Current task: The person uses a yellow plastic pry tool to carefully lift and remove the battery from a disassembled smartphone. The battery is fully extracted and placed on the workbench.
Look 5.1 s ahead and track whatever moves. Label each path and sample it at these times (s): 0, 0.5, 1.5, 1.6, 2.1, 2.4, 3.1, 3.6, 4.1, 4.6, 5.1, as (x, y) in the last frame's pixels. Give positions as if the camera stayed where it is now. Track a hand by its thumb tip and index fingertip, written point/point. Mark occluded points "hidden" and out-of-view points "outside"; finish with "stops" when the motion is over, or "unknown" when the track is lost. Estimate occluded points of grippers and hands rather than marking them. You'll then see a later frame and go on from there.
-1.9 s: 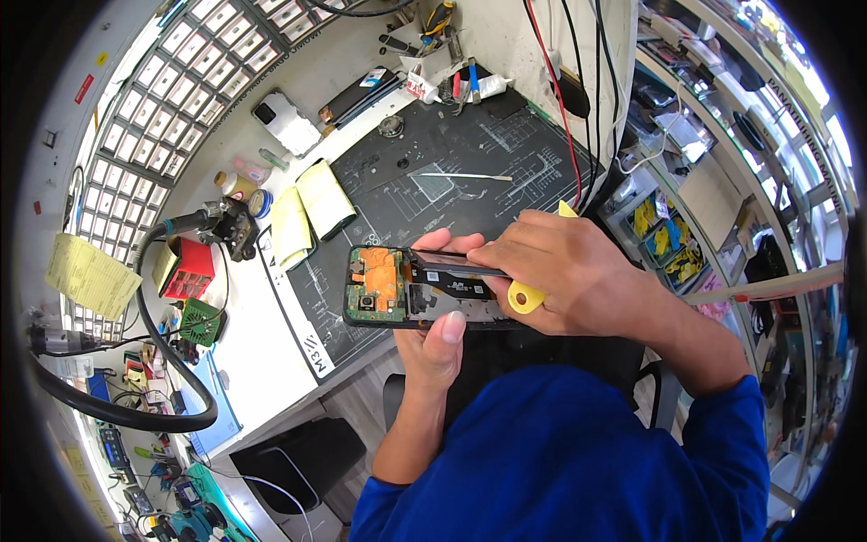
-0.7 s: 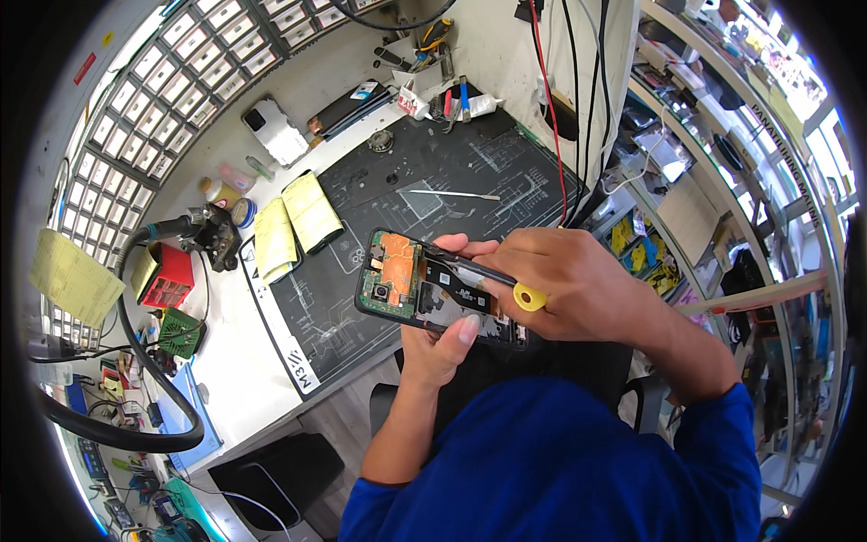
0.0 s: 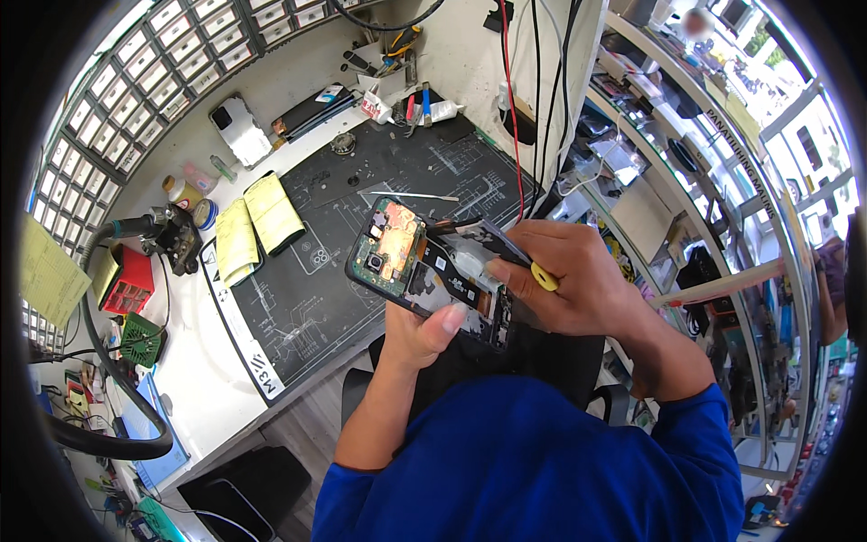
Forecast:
disassembled smartphone: (425, 274) (421, 280) (315, 298) (311, 302) (304, 289) stops
silver phone battery: (488, 244) (488, 249) (471, 237) (456, 238) (376, 293) (381, 306) (337, 290) (390, 238) (397, 242) stops
yellow plastic pry tool: (545, 278) (551, 262) (510, 277) (500, 273) (440, 279) (444, 276) (474, 167) (457, 157) stops
left hand: (456, 307)/(450, 238) (420, 318)/(444, 258) (312, 292)/(322, 285) (311, 296)/(311, 298) (349, 301)/(348, 269) (370, 300)/(361, 289) (302, 295)/(305, 287) (377, 249)/(342, 230) (395, 260)/(362, 252) (401, 259)/(372, 258) (397, 257)/(376, 248)
right hand: (499, 274)/(505, 256) (497, 266)/(537, 281) (487, 230)/(466, 237) (463, 234)/(450, 242) (393, 299)/(395, 297) (397, 296)/(386, 279) (422, 176)/(431, 158) (444, 186)/(444, 178) (407, 93)/(411, 90) (376, 52)/(381, 56) (384, 26)/(379, 37)

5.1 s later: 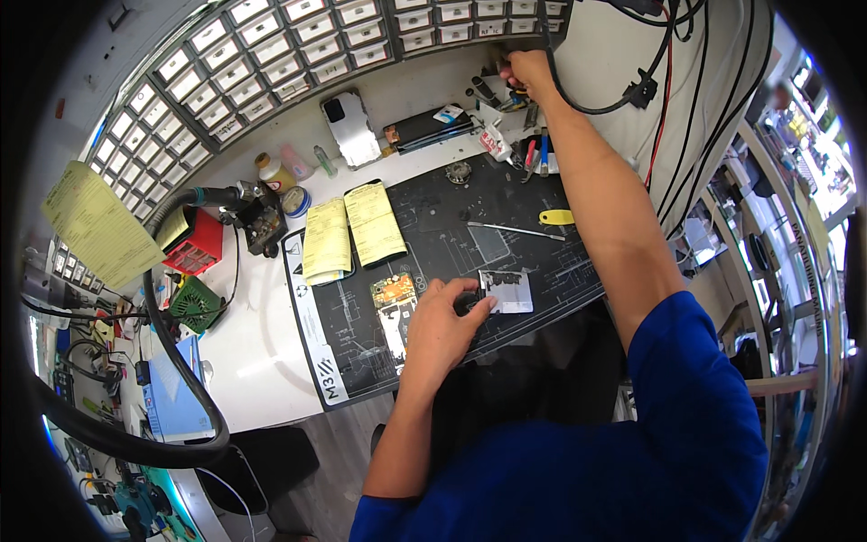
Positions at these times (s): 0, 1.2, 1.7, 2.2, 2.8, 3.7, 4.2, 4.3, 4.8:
white hand roller: hidden (595, 172) (516, 289) (540, 288) (537, 289) (508, 290) (506, 285) (494, 288) (498, 288)
left hand: (490, 303)/(470, 287) (481, 303)/(458, 294) (393, 336)/(386, 329) (372, 344)/(373, 347) (376, 346)/(377, 347) (475, 337)/(473, 319) stops
right hand: (506, 57)/(500, 68) (624, 174)/(593, 159) (534, 299)/(521, 269) (546, 293)/(550, 285) (542, 292)/(545, 286) (509, 293)/(513, 287) stops

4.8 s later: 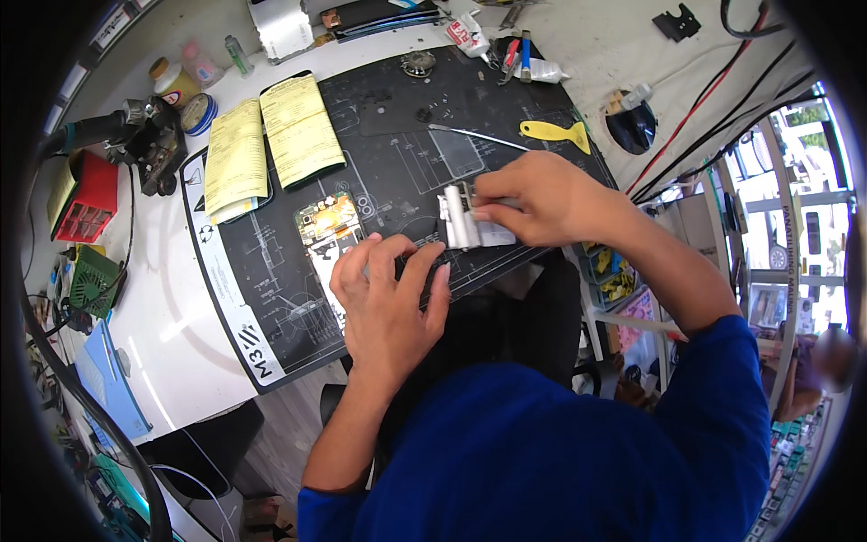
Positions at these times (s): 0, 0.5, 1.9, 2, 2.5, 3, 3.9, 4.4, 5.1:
white hand roller: (474, 213) (468, 214) (510, 215) (536, 218) (522, 212) (530, 219) (474, 215) (464, 216) (535, 219)
right hand: (486, 215)/(490, 206) (480, 221)/(483, 214) (503, 223)/(509, 216) (517, 221)/(523, 216) (516, 218)/(521, 212) (518, 224)/(521, 217) (479, 220)/(483, 211) (470, 218)/(472, 211) (521, 223)/(527, 215)

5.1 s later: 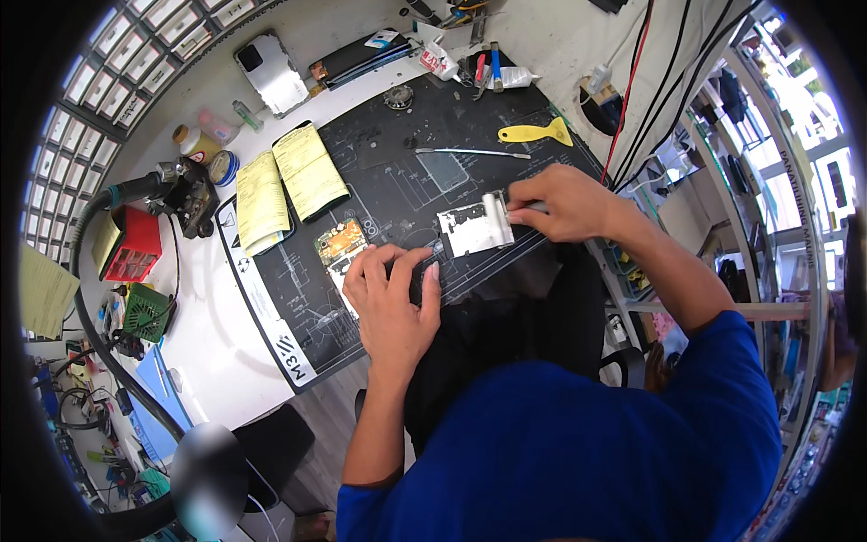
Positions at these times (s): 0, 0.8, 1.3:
silver phone battery: (473, 229) (478, 222) (440, 200)
white hand roller: (511, 214) (489, 126) (507, 130)
left hand: (431, 272)/(423, 255) (473, 243)/(467, 197) (448, 199)/(442, 183)
right hand: (507, 221)/(514, 213) (480, 126)/(488, 113) (501, 232)/(488, 217)

